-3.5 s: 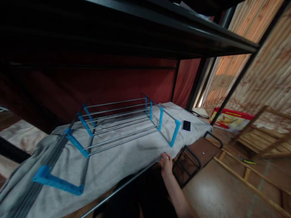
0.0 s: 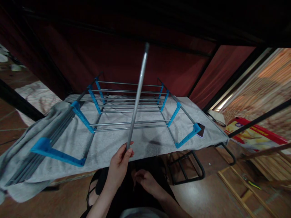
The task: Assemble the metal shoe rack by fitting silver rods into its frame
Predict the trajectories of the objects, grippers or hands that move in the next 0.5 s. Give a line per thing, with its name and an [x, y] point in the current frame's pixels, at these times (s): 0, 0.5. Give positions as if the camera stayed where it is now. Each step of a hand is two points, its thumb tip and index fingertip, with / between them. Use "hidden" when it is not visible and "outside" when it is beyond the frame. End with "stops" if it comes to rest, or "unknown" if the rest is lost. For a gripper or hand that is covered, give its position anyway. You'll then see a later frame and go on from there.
silver metal rod: [133, 124] [130, 153]
left hand: [132, 149]/[132, 144] [124, 159]/[126, 155]
right hand: [132, 179]/[133, 179] [154, 147]/[154, 144]

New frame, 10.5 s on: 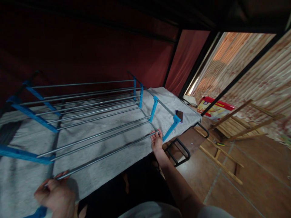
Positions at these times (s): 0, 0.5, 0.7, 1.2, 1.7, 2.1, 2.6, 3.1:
right hand: [156, 132]/[159, 130] [156, 131]/[158, 132] [156, 131]/[158, 132] [155, 132]/[158, 134] stops

